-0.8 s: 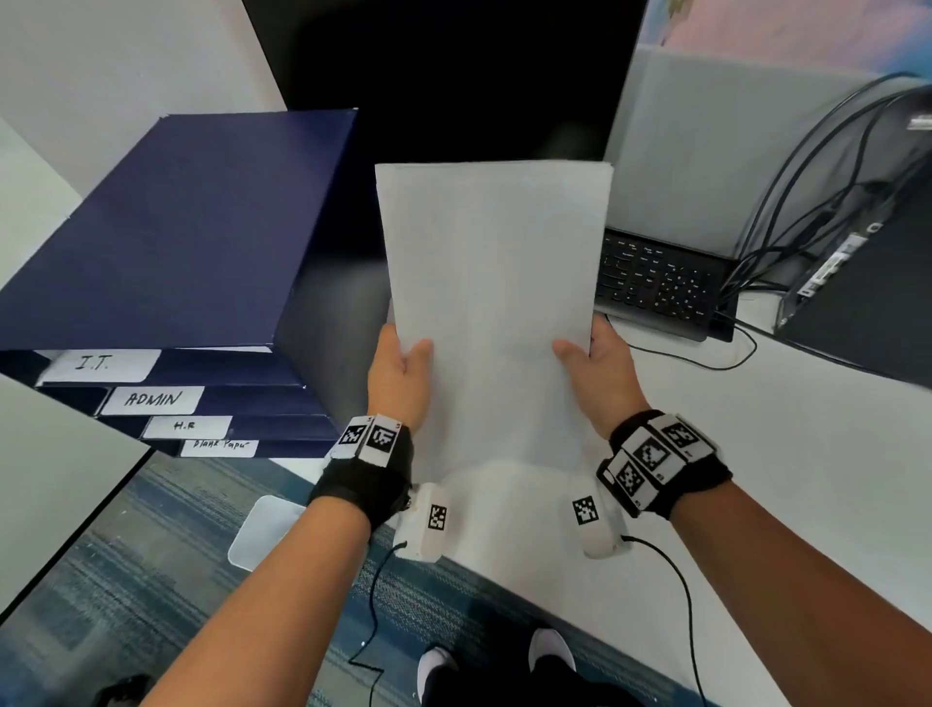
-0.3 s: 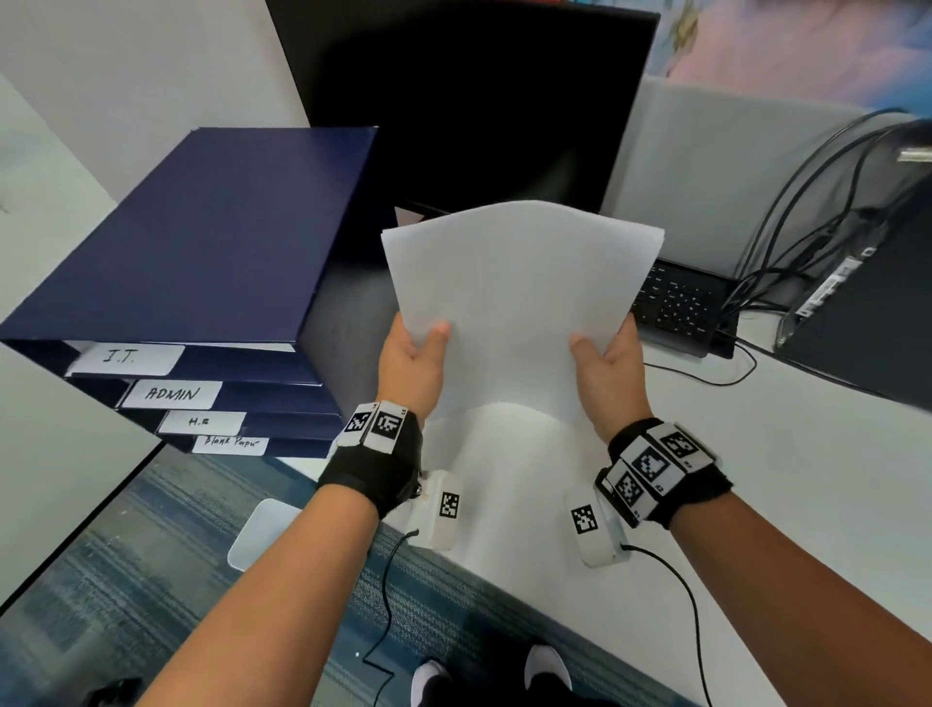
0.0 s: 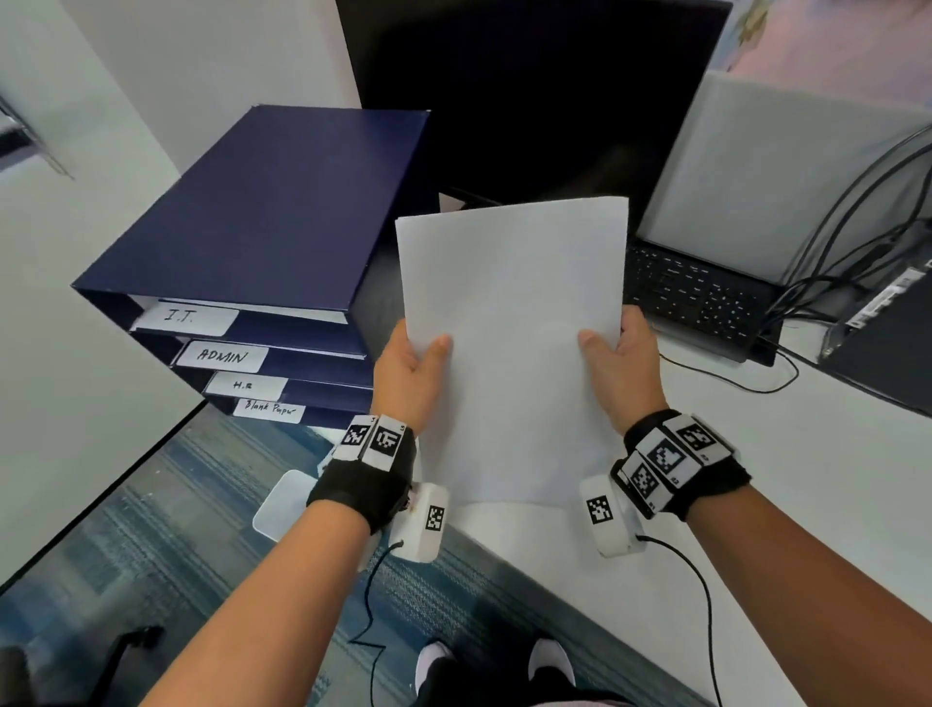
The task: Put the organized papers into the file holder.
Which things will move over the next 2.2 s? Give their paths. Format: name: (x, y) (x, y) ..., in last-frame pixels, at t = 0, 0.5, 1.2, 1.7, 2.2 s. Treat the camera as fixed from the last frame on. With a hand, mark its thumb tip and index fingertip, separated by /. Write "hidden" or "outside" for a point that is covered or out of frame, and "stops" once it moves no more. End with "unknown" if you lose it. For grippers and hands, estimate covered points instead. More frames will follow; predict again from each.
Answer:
stack of white paper: (514, 354) (413, 526) (319, 552) (296, 473) (309, 422)
left hand: (441, 336)/(430, 309) (358, 503)/(343, 490) (256, 600)/(249, 593) (215, 535)/(224, 514) (238, 431)/(241, 429)
right hand: (586, 328)/(592, 307) (471, 473)/(466, 462) (381, 493)/(372, 485) (365, 464)/(362, 470) (358, 442)/(366, 435)

